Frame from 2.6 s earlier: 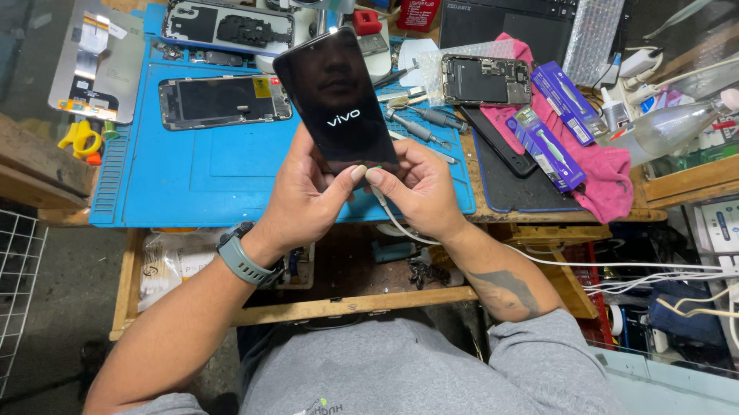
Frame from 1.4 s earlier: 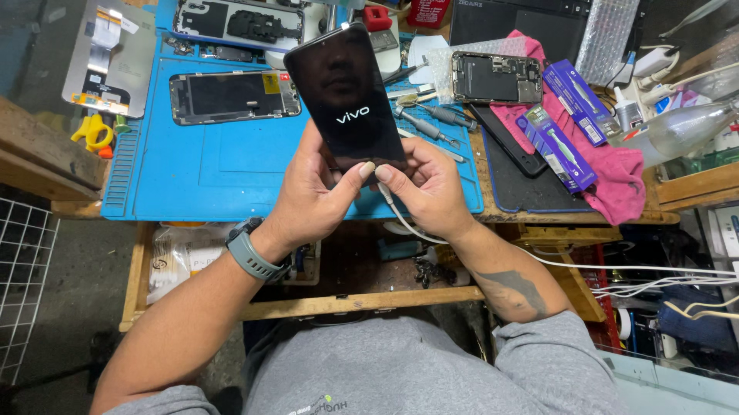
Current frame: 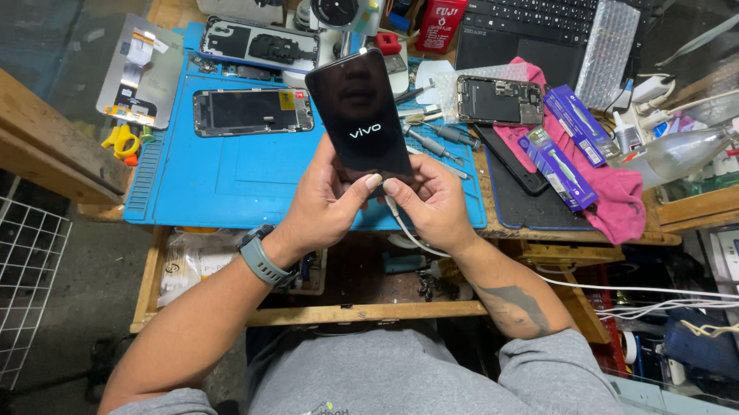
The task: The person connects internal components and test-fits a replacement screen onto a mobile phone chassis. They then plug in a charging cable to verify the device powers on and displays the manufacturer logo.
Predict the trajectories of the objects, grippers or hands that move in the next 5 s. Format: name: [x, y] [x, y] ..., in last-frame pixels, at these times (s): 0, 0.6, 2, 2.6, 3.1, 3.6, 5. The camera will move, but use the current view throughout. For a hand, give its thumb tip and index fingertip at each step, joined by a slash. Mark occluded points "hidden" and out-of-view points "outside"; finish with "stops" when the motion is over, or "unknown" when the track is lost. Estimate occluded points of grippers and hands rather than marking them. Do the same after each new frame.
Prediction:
left hand: [373, 180]/[360, 122] [374, 180]/[362, 123] [379, 178]/[368, 119] [384, 179]/[375, 125] [386, 179]/[379, 129] [387, 179]/[378, 129] [382, 178]/[370, 121]
right hand: [390, 184]/[386, 168] [392, 182]/[389, 168] [397, 183]/[392, 170] [400, 184]/[398, 176] [401, 186]/[400, 177] [401, 185]/[401, 177] [398, 183]/[394, 170]

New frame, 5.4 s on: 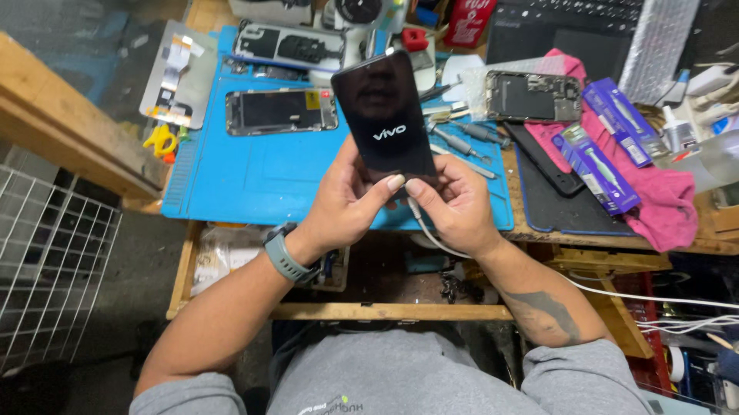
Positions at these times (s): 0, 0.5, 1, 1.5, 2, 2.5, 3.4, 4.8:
black vivo smartphone with open back: [385, 120] [384, 118] [385, 116] [384, 119] [385, 117] [386, 118] [394, 134] [362, 180]
left hand: [397, 182]/[388, 127] [400, 182]/[388, 120] [399, 182]/[389, 120] [398, 183]/[388, 122] [397, 182]/[389, 124] [396, 183]/[389, 126] [385, 169]/[390, 138] [347, 213]/[346, 161]
right hand: [415, 186]/[413, 175] [416, 185]/[414, 173] [416, 186]/[414, 173] [415, 186]/[413, 173] [415, 186]/[413, 173] [415, 186]/[413, 175] [445, 175]/[450, 153] [417, 214]/[415, 185]

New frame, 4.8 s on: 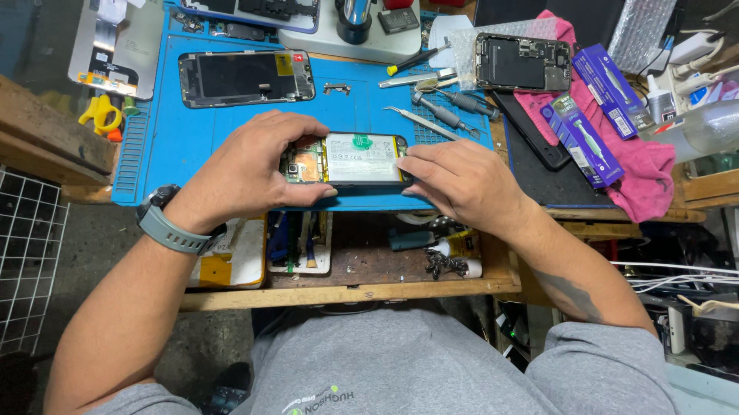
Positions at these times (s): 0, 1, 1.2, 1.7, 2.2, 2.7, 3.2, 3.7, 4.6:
left hand: [328, 196]/[325, 138] [325, 200]/[327, 141] [327, 200]/[326, 139] [382, 196]/[380, 153] [380, 196]/[381, 152] [381, 196]/[381, 152] [382, 196]/[382, 152] [383, 195]/[384, 152] [381, 193]/[401, 165]
right hand: [404, 195]/[403, 163] [408, 190]/[403, 160] [408, 191]/[404, 162] [409, 195]/[409, 170] [407, 195]/[406, 171] [407, 195]/[406, 171] [407, 195]/[408, 173] [410, 196]/[406, 173] [430, 178]/[426, 158]

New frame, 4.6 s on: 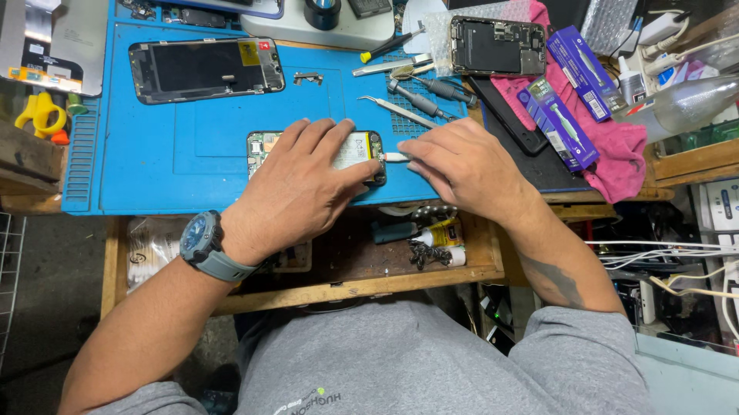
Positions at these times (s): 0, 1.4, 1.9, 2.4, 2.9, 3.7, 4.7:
white charging cable: [396, 157] [394, 158] [491, 212] [490, 211] [493, 214] [459, 179] [459, 179]
left hand: [361, 188]/[379, 159] [361, 191]/[375, 158] [359, 189]/[373, 162] [360, 190]/[372, 163] [359, 188]/[372, 160] [360, 190]/[376, 152] [385, 251]/[378, 239]
right hand: [410, 170]/[404, 151] [405, 168]/[401, 152] [398, 172]/[391, 159] [399, 171]/[389, 161] [398, 169]/[389, 158] [441, 18]/[445, 10] [429, 33]/[436, 31]

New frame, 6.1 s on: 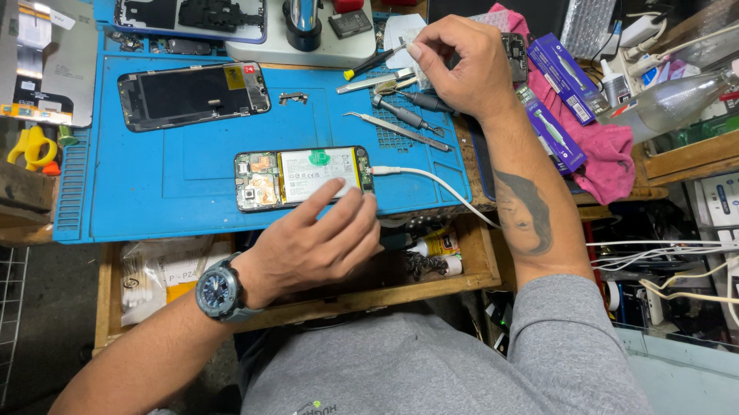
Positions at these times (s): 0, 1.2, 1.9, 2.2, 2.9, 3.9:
left hand: [377, 236]/[366, 216] [351, 203]/[368, 160] [345, 200]/[359, 155] [348, 205]/[351, 154] [368, 234]/[349, 167] [365, 231]/[371, 173]
right hand: [414, 46]/[419, 44] [419, 41]/[425, 40] [419, 43]/[424, 43] [417, 45]/[423, 44] [386, 126]/[395, 124] [389, 92]/[400, 92]

